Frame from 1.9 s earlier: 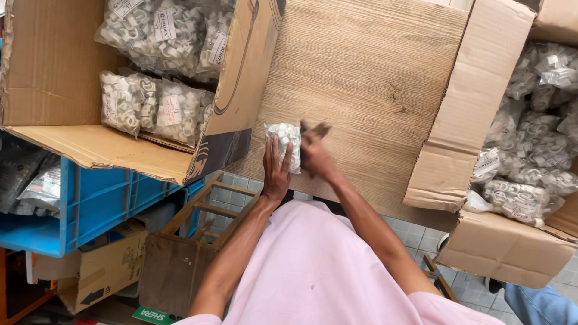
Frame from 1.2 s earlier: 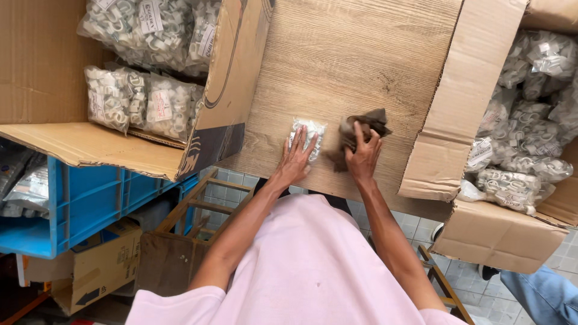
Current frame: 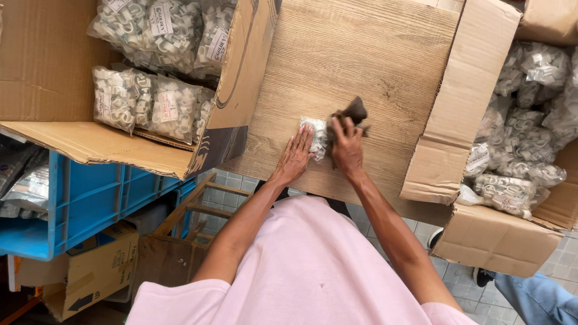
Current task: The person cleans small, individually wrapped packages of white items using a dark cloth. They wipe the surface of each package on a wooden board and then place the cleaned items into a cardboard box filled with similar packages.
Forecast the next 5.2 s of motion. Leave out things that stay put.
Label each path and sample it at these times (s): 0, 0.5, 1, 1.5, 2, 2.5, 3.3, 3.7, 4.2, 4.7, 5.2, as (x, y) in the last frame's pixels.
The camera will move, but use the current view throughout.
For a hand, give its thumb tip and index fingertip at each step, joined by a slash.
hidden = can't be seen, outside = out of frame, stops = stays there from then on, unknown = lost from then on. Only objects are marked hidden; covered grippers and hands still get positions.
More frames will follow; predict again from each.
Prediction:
dark brown cloth: (349, 125) (337, 119) (350, 124) (335, 128) (338, 135) (351, 131) (331, 131) (336, 136) (359, 125) (334, 138) (349, 138)
left hand: (314, 156)/(312, 131) (313, 156)/(313, 131) (298, 152)/(315, 134) (305, 157)/(309, 132) (300, 154)/(310, 132) (299, 154)/(310, 133) (297, 153)/(310, 133) (296, 152)/(311, 133) (294, 143)/(316, 136) (314, 158)/(307, 128) (307, 157)/(314, 124)
right hand: (337, 136)/(332, 118) (332, 137)/(319, 124) (344, 144)/(336, 127) (331, 145)/(320, 128) (336, 149)/(326, 132) (342, 146)/(336, 129) (328, 147)/(314, 130) (334, 152)/(321, 136) (352, 140)/(346, 121) (332, 153)/(322, 136) (343, 150)/(335, 134)

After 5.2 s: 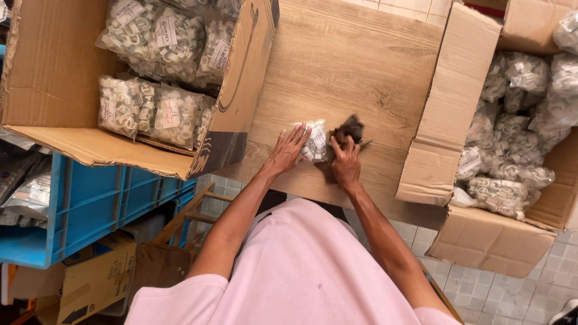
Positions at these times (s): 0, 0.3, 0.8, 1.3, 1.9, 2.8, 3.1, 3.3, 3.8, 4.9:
dark brown cloth: (345, 142) (335, 148) (332, 130) (340, 125) (336, 142) (343, 142) (340, 142) (354, 137) (337, 139) (345, 134)
left hand: (304, 161)/(311, 129) (304, 161)/(310, 130) (302, 158)/(311, 129) (305, 161)/(312, 130) (301, 149)/(320, 133) (311, 159)/(314, 131) (309, 158)/(314, 131) stops
right hand: (339, 154)/(332, 138) (328, 162)/(322, 146) (327, 144)/(320, 127) (335, 136)/(327, 119) (330, 154)/(320, 138) (344, 157)/(334, 141) (340, 158)/(330, 141) (348, 151)/(340, 136) (338, 155)/(326, 137) (341, 151)/(333, 132)

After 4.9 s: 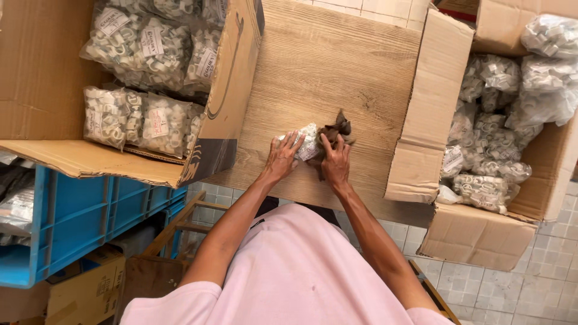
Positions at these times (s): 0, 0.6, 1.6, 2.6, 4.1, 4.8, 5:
dark brown cloth: (334, 137) (339, 141) (325, 142) (325, 130) (320, 143) (329, 131) (315, 140)
right hand: (331, 154)/(322, 136) (336, 153)/(328, 138) (325, 156)/(314, 138) (325, 148)/(312, 135) (319, 159)/(308, 144) (314, 150)/(314, 134) (311, 152)/(301, 139)

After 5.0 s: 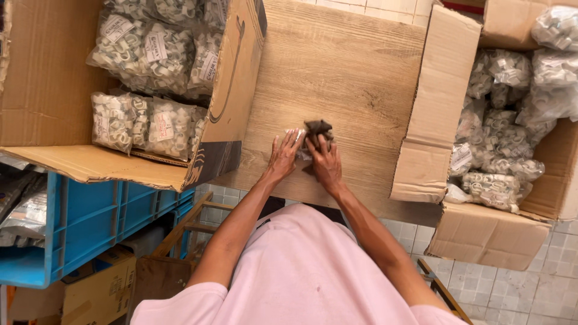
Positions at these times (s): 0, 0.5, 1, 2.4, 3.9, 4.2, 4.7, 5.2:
small clear bag of white clips: (301, 144) (310, 140) (311, 138) (311, 141) (317, 144) (318, 141) (314, 143) (314, 144)
dark brown cloth: (318, 140) (336, 139) (344, 131) (311, 103) (351, 144) (351, 144) (351, 144) (352, 139)
left hand: (290, 160)/(303, 134) (293, 155)/(296, 128) (309, 160)/(303, 133) (307, 159)/(303, 134) (305, 173)/(312, 145) (315, 171)/(304, 140) (305, 165)/(307, 140) (302, 167)/(316, 133)
right hand: (314, 151)/(304, 139) (331, 159)/(329, 141) (337, 149)/(334, 131) (319, 124)/(305, 115) (314, 151)/(323, 151) (312, 159)/(318, 150) (318, 164)/(322, 141) (344, 144)/(348, 126)

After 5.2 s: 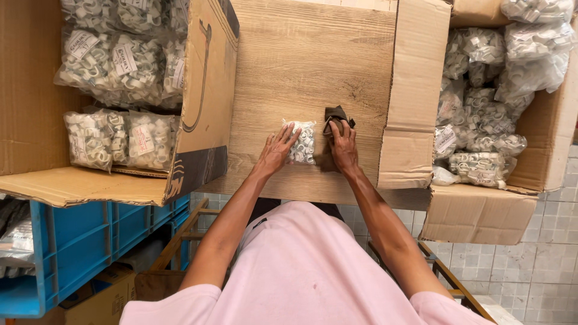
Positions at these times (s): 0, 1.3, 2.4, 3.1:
dark brown cloth: (336, 134) (316, 144) (324, 131) (316, 138)
right hand: (329, 139)/(330, 121) (305, 166)/(300, 155) (319, 137)/(316, 128) (310, 148)/(305, 137)

